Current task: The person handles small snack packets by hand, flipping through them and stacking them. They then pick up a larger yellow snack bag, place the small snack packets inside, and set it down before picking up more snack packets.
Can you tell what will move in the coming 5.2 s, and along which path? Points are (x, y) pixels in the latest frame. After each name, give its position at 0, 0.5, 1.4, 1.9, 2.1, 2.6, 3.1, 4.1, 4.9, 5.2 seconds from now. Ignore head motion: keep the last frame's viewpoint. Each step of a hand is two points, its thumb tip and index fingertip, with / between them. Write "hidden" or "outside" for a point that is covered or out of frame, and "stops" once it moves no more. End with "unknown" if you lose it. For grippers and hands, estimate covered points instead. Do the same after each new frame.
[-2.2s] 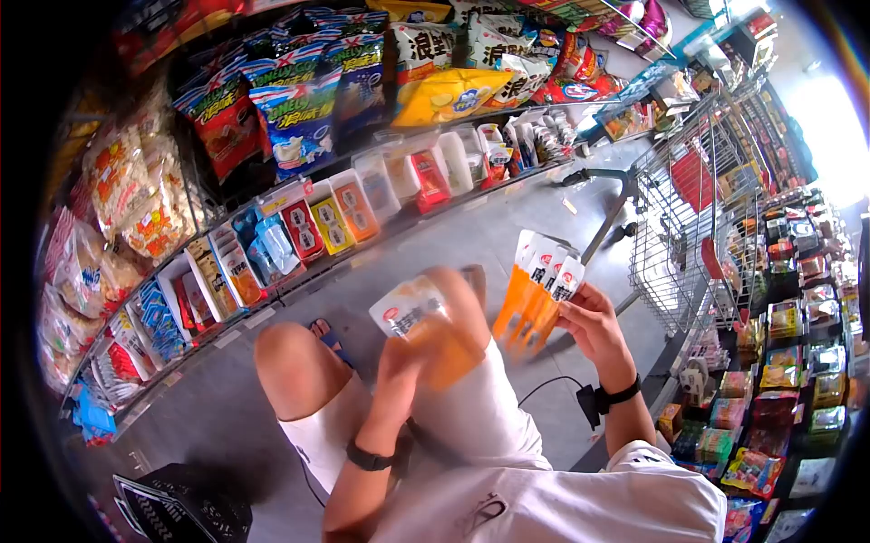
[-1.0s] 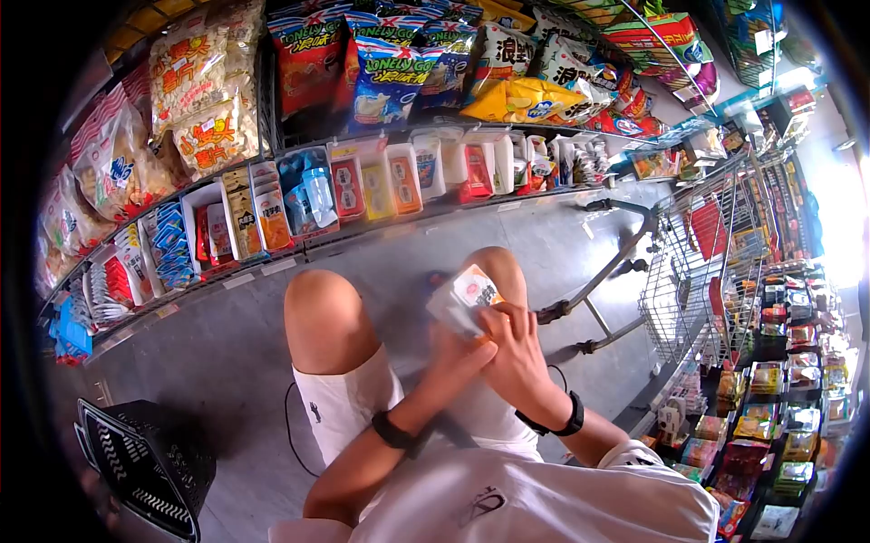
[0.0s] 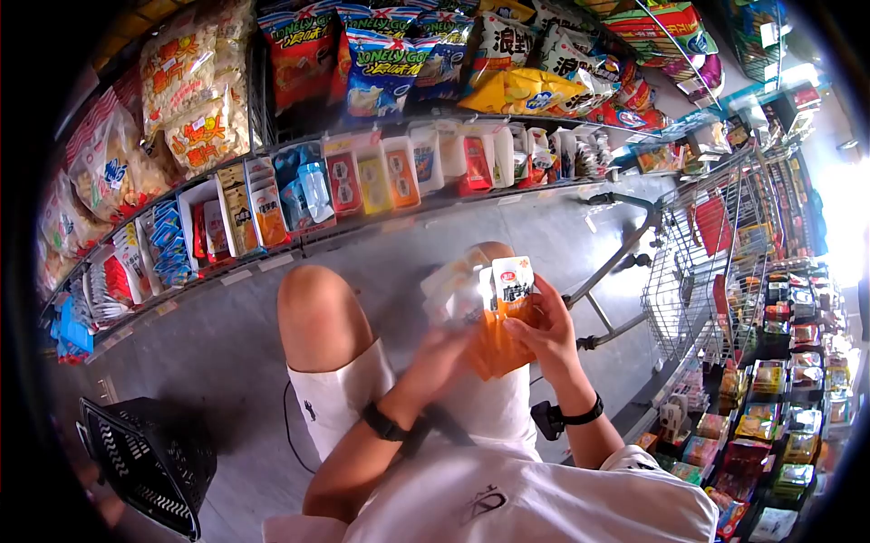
stack of orange-and-white snack packets: (484, 316) (478, 318) (446, 336) (450, 349) (450, 344) (451, 314) (469, 302) (463, 319) (471, 344) (451, 313)
left hand: (470, 330)/(479, 308) (480, 336)/(467, 298) (425, 316)/(455, 295) (418, 339)/(467, 316) (421, 315)/(471, 305) (444, 329)/(453, 312) (437, 308)/(452, 279) (448, 322)/(455, 285) (450, 329)/(480, 315) (430, 309)/(446, 281)
right hand: (510, 319)/(534, 273) (491, 345)/(506, 286) (459, 416)/(473, 303) (445, 425)/(469, 315) (449, 419)/(473, 308) (456, 368)/(467, 314) (469, 337)/(485, 300) (511, 343)/(502, 294) (476, 295)/(457, 278) (481, 309)/(476, 263)

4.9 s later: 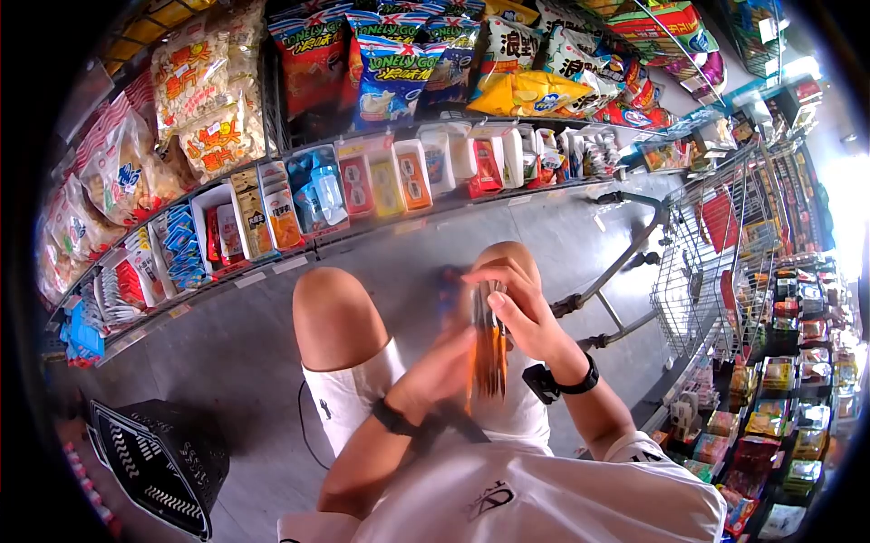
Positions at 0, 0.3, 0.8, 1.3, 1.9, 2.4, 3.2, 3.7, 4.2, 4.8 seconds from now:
stack of orange-and-white snack packets: (487, 339) (467, 310) (462, 293) (456, 294) (455, 292) (464, 303) (452, 296) (478, 340) (481, 343) (473, 336)
left hand: (466, 325)/(494, 312) (447, 306)/(462, 279) (445, 297)/(451, 272) (446, 302)/(460, 284) (438, 307)/(455, 292) (454, 317)/(465, 300) (459, 310)/(464, 282) (453, 340)/(489, 315) (456, 333)/(491, 315) (445, 322)/(483, 311)
right hand: (491, 291)/(473, 275) (497, 305)/(490, 261) (474, 324)/(490, 268) (471, 327)/(489, 269) (481, 319)/(490, 266) (480, 327)/(488, 281) (464, 334)/(482, 279) (531, 303)/(508, 245) (488, 313)/(486, 256) (481, 352)/(488, 249)

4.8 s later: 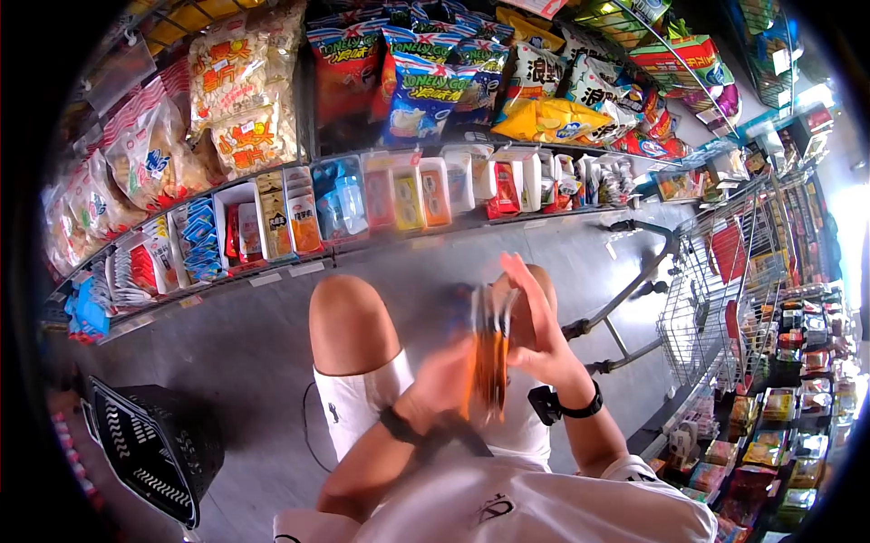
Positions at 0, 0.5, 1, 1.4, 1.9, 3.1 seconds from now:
stack of orange-and-white snack packets: (488, 350) (481, 341) (505, 293) (512, 267) (507, 262) (504, 322)
orange-and-white snack packet: hidden hidden (521, 300) (521, 300) (516, 291) (588, 316)
left hand: (462, 335)/(498, 328) (460, 337)/(495, 310) (500, 300)/(507, 277) (505, 257)/(508, 241) (486, 232)/(515, 235) (485, 315)/(511, 292)
right hand: (496, 366)/(509, 269) (477, 413)/(475, 348) (557, 385)/(566, 324) (534, 293)/(533, 296) (507, 296)/(520, 297) (590, 325)/(596, 320)

